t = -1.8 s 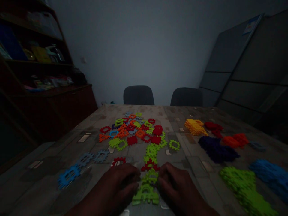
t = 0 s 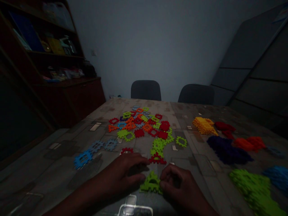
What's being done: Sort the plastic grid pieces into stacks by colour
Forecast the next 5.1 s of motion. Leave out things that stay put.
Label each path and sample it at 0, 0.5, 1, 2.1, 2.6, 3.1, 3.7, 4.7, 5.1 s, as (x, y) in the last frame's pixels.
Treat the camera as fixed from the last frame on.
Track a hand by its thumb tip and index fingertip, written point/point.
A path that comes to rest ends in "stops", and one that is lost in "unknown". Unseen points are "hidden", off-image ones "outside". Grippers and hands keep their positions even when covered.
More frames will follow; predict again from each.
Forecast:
stack of green triangle pieces: (152, 183) (152, 190) (153, 190) (153, 182) (151, 178) (169, 165) (267, 176) (263, 179) (264, 179)
left hand: (142, 176)/(150, 165) (144, 206)/(153, 167) (145, 180)/(147, 185) (137, 195)/(153, 162) unknown
right hand: (162, 186)/(163, 185) (163, 206)/(158, 186) (160, 197)/(162, 192) (163, 195)/(153, 179) (158, 186)/(155, 174) (176, 173)/(175, 172) (266, 180)/(257, 170) (265, 178)/(254, 172) (268, 183)/(252, 173)

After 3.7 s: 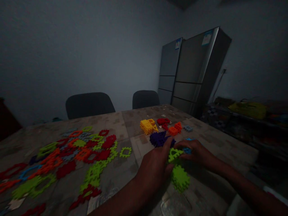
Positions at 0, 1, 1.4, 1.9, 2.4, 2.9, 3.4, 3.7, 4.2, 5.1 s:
green four-pane square piece: hidden hidden hidden hidden hidden hidden hidden (87, 209) outside outside
green four-pane square piece: hidden hidden hidden hidden hidden hidden hidden (99, 179) (107, 177) (111, 189)
solid green square piece: hidden hidden hidden hidden hidden (97, 185) (97, 185) (96, 189) (86, 207) (77, 193)
red triangle piece: (86, 196) (86, 196) (86, 196) (86, 196) (86, 196) (84, 196) (67, 194) (69, 190) (59, 191) (59, 191)
solid red square piece: hidden hidden hidden hidden (102, 156) (102, 156) (103, 156) (99, 165) (106, 165) (106, 165)
left hand: (169, 168)/(172, 139) (143, 174)/(149, 156) (150, 172)/(158, 160) (158, 176)/(167, 159) (136, 194)/(147, 180) (76, 201)/(87, 190) (54, 204)/(73, 187) (57, 200)/(74, 181) (73, 209)/(88, 199) outside/(100, 210)
right hand: (177, 157)/(173, 151) (181, 154)/(176, 153) (182, 156)/(175, 154) (181, 157)/(174, 156) (185, 152)/(176, 146) (120, 190)/(111, 197) (96, 174)/(90, 173) (96, 185)/(90, 179) (115, 174)/(112, 177) (121, 194)/(103, 190)

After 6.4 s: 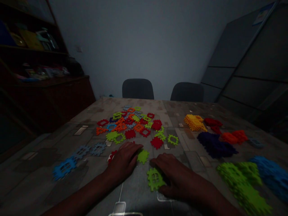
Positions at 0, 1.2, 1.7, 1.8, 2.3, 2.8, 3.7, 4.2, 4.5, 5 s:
green four-pane square piece: hidden (160, 135) (160, 135) (160, 135) (160, 135) (160, 135) (160, 134) (162, 139) (164, 142) (156, 170)
solid green square piece: (143, 157) (141, 148) (138, 147) (138, 148) stops
green arch-hole square piece: (173, 140) (173, 139) (173, 145) (173, 146) (174, 148) (175, 152) (176, 160) stops
left hand: (135, 155)/(142, 148) (138, 151)/(141, 147) (135, 151)/(138, 138) (135, 153)/(138, 139) (136, 154)/(140, 138) (137, 154)/(142, 140) (136, 149)/(143, 136) (136, 155)/(143, 142) (135, 154)/(143, 142) (131, 159)/(137, 158)
right hand: (163, 191)/(150, 165) (176, 152)/(170, 145) (175, 152)/(174, 140) (176, 153)/(173, 139) (182, 157)/(174, 142) (179, 159)/(169, 143) (166, 144)/(159, 142) (167, 147)/(157, 135) (171, 148)/(161, 134) (165, 179)/(150, 149)

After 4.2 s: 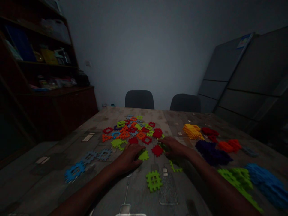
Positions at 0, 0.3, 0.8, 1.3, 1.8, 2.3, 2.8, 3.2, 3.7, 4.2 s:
green four-pane square piece: (162, 146) (165, 150) (157, 175) (154, 179) stops
green arch-hole square piece: hidden hidden (161, 138) (161, 138) (161, 137) (170, 147) (171, 148) (176, 163) stops
left hand: (139, 162)/(145, 149) (139, 160)/(146, 149) (135, 164)/(140, 163) (145, 184)/(149, 162) (152, 198)/(156, 164) (148, 190)/(156, 165) (146, 190)/(154, 165) (147, 191)/(155, 167) (147, 191)/(155, 167) (148, 193)/(156, 167)
right hand: (167, 154)/(158, 142) (171, 156)/(162, 142) (166, 184)/(152, 155) (169, 161)/(159, 148) (159, 139)/(159, 134) (174, 150)/(166, 143) (171, 153)/(168, 140) (182, 172)/(169, 150) (182, 176)/(169, 152) (180, 174)/(169, 152)

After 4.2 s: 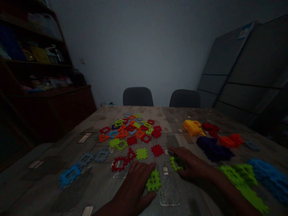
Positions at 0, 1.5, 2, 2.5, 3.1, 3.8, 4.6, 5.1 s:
green arch-hole square piece: (176, 164) (179, 167) (179, 167) (179, 167) (177, 165) (177, 165) (179, 170) (179, 187)
green arch-hole square piece: (122, 145) (167, 164) (178, 154) (178, 165) (177, 164) (177, 164) (178, 168) (177, 185)
left hand: (149, 194)/(156, 167) (163, 153)/(163, 157) (154, 166)/(156, 157) (155, 193)/(156, 165) (155, 194)/(157, 167) (154, 195)/(158, 168) (145, 189)/(152, 164) (144, 180)/(150, 161)
right hand: (181, 172)/(169, 150) (174, 156)/(169, 151) (182, 152)/(183, 150) (185, 162)/(186, 163) (181, 176)/(170, 156) (184, 176)/(171, 152) (184, 180)/(172, 152) (183, 205)/(168, 168)

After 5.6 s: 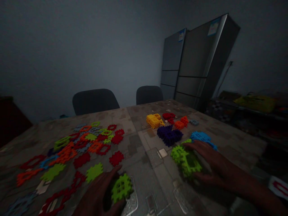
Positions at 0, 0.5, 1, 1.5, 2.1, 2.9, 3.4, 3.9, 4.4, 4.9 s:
green four-pane square piece: (122, 188) (176, 152) (180, 151) stops
green four-pane square piece: (122, 187) (176, 151) (180, 150) stops
green arch-hole square piece: (191, 164) (209, 159) (203, 161) (200, 160) (199, 161) (195, 159) (195, 159) (194, 158) hidden hidden
green arch-hole square piece: (191, 162) (209, 158) (203, 160) (200, 159) (199, 160) (195, 158) (195, 157) (194, 157) hidden hidden
left hand: (117, 196)/(119, 169) (177, 160)/(171, 138) (180, 157)/(175, 138) (181, 158)/(176, 138) (180, 157)/(177, 141) (179, 152)/(179, 142) (170, 155)/(172, 146) (170, 157)/(172, 148) (176, 158)/(174, 141) (177, 159)/(176, 143)
right hand: (195, 172)/(182, 147) (212, 166)/(202, 145) (208, 169)/(194, 147) (206, 166)/(193, 145) (212, 162)/(203, 153) (200, 159)/(195, 157) (200, 159)/(195, 150) (199, 156)/(196, 150) (187, 152)/(180, 137) (186, 151)/(180, 138)

